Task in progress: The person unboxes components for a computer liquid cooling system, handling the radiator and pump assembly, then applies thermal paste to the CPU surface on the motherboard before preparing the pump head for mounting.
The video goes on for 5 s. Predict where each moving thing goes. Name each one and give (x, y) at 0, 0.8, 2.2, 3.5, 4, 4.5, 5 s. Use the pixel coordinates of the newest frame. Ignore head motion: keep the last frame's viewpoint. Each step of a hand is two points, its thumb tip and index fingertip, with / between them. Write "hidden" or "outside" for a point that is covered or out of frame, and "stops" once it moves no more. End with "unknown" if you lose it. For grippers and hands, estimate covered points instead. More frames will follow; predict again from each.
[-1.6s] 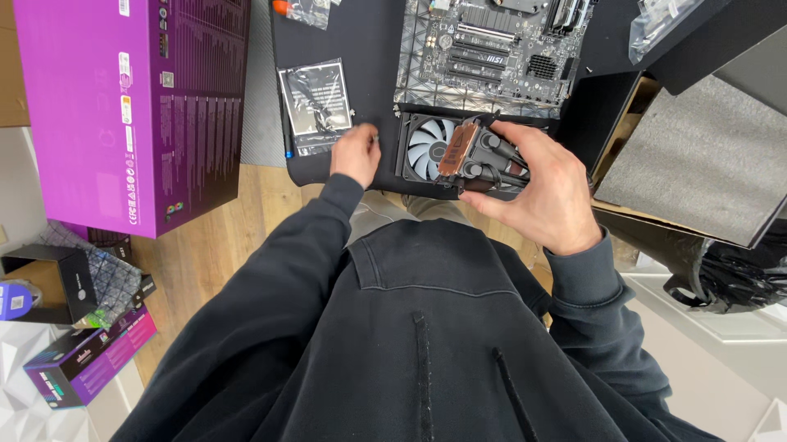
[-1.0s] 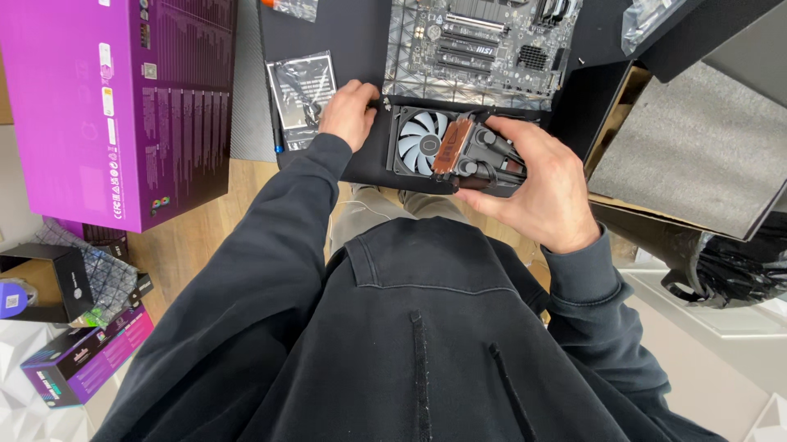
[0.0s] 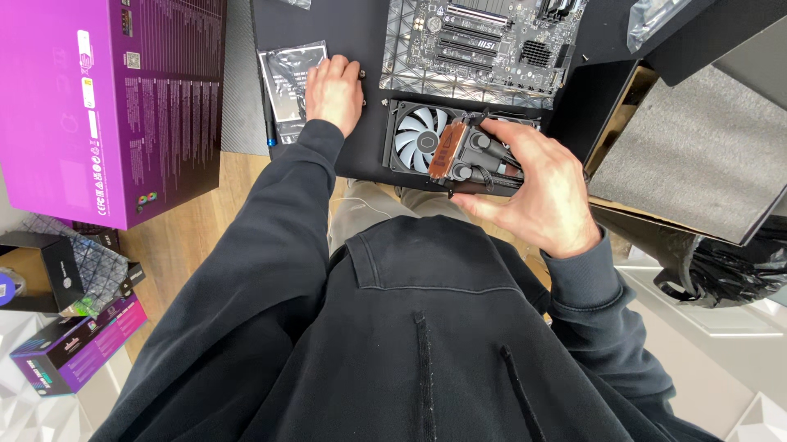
cooler pump head with copper plate: (470, 152) (471, 148) (471, 143) (480, 156) (497, 175) (502, 142) (480, 145)
clear protective film with warning print: (445, 150) (447, 146) (447, 139) (454, 154) (470, 179) (52, 142) (46, 62)
left hand: (353, 82)/(354, 74) (379, 102)/(372, 94) (369, 113)/(361, 69) (423, 117)/(442, 83) (450, 188)/(455, 185) (41, 176)/(44, 171) (37, 87)/(36, 87)
right hand: (457, 198)/(486, 126) (457, 192)/(486, 120) (457, 186)/(486, 115) (478, 197)/(491, 122) (491, 211)/(498, 139) (488, 189)/(524, 112) (467, 188)/(499, 116)

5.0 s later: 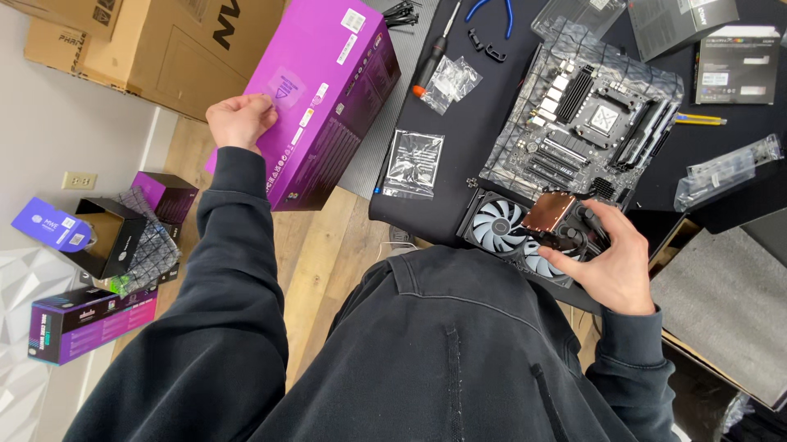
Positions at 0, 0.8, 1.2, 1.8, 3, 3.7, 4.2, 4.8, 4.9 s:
cooler pump head with copper plate: (558, 220) (549, 219) (546, 220) (545, 223) (555, 221) (470, 212) (461, 210) stops
clear protective film with warning print: (285, 88) (279, 82) (268, 83) (264, 81) (352, 159) (363, 167) (347, 198) (264, 291) (224, 290)
left hand: (271, 99)/(271, 99) (258, 88)/(257, 90) (250, 89)/(243, 88) (248, 90)/(243, 90) (336, 175)/(332, 170) (345, 182)/(343, 180) (332, 216)/(329, 213) (253, 316)/(249, 311) (212, 317)/(210, 311)
right hand: (542, 248)/(577, 204) (534, 247)/(569, 202) (532, 246)/(566, 202) (533, 249)/(564, 205) (542, 252)/(579, 202) (461, 235)/(473, 192) (454, 231)/(471, 194) (375, 245)/(391, 199) (344, 245)/(364, 186)

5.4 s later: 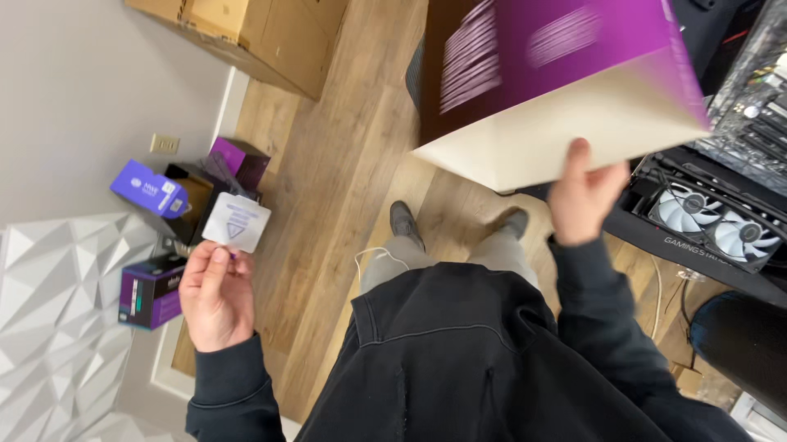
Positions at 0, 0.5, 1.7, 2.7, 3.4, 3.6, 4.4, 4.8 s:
clear protective film with warning print: (236, 223) (383, 177) (364, 154) hidden (241, 232) (269, 175) (254, 130) (254, 130)
large purple cooler box sleeve: (553, 86) (507, 57) (442, 164) (403, 109) (248, 226) (269, 175) (262, 123) (262, 123)
left hand: (224, 250)/(219, 242) (309, 201)/(321, 185) (372, 200)/(392, 167) (316, 244)/(257, 208) (270, 245)/(234, 222) (286, 198)/(277, 171) (325, 218)/(324, 218) (354, 234)/(350, 235)
right hand: (574, 135)/(578, 128) (597, 140)/(589, 126) (532, 215)/(490, 209) (459, 128)/(440, 114) (388, 204)/(384, 209) (424, 216)/(424, 220) (407, 290)/(407, 293) (507, 298)/(505, 295)

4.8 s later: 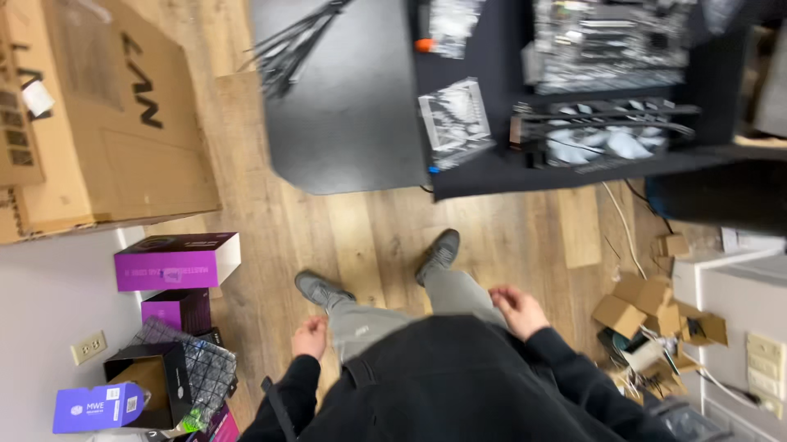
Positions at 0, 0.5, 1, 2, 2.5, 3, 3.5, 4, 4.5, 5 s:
cooler pump head with copper plate: (529, 128) (529, 128) (529, 128) (741, 71) (719, 95) (697, 118) (677, 141) (636, 133) (637, 117) (587, 121)
black radiator with two white fans: (605, 133) (605, 133) (605, 133) (647, 126) (638, 187) outside outside hidden outside outside
left hand: (326, 317)/(323, 319) (392, 260)/(389, 258) (440, 199)/(440, 198) (531, 209)/(517, 198) (662, 200)/(636, 182) outside outside unknown
right hand: (493, 296)/(490, 292) (589, 252)/(582, 247) (649, 144)/(656, 126) (759, 108)/outside unknown

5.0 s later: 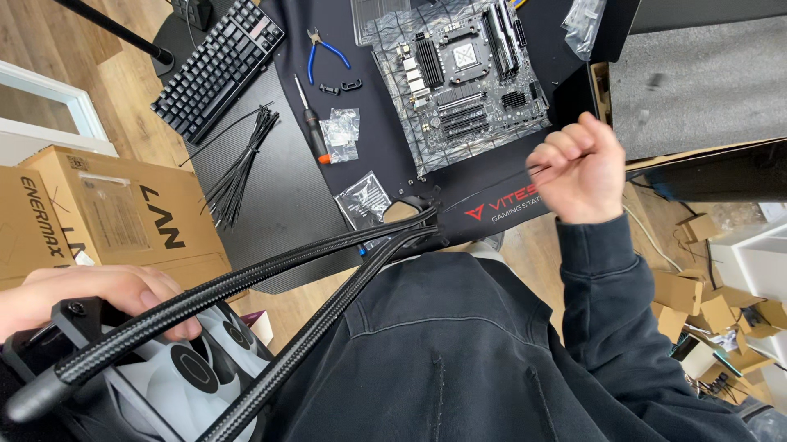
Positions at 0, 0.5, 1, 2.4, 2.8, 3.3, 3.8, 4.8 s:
cooler pump head with copper plate: (409, 221) (397, 218) (391, 188) (381, 260) (386, 230) (384, 241) (402, 250) (395, 221)
black radiator with two white fans: (148, 368) (129, 368) (143, 360) (291, 380) (315, 365) (322, 356) (309, 369) (282, 382)
left hand: (123, 336)/(164, 338) (122, 325)/(172, 311) (163, 285)/(223, 276) (205, 379)/(315, 268) (242, 362)/(331, 253) (253, 358)/(339, 253) (237, 390)/(343, 278) (197, 434)/(340, 330)
right hand: (578, 115)/(591, 150) (631, 43)/(637, 91) (485, 8)/(518, 78) (462, 219)/(461, 229) (430, 264)/(425, 261) (426, 290)/(413, 286) (427, 274)/(380, 243) (383, 134)/(380, 141)

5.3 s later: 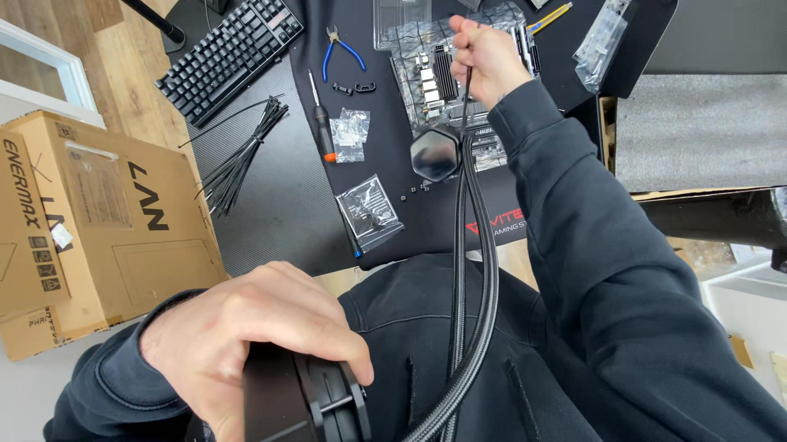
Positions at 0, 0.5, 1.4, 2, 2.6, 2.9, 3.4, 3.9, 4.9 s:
cooler pump head with copper plate: (434, 155) (455, 125) (394, 263) (362, 245) (356, 269) (360, 260) (377, 191) (408, 143) (453, 227)
black radiator with two white fans: (307, 399) (308, 385) (248, 309) (240, 348) (219, 368) (219, 376) (250, 378) (265, 380) (247, 375)
left hand: outside/(365, 374) (231, 427)/(365, 367) (183, 294)/(240, 305) (164, 359)/(205, 359) (119, 404)/(173, 398) (96, 431)/(157, 423) outside (234, 433)/(262, 437) outside
right hand: (463, 34)/(451, 23) (502, 10)/outside (439, 223)/(429, 215) (398, 249)/(389, 222) (391, 315)/(378, 253) (369, 299)/(370, 239) (366, 223)/(389, 167) (391, 160)/(408, 152) (493, 163)/(520, 183)

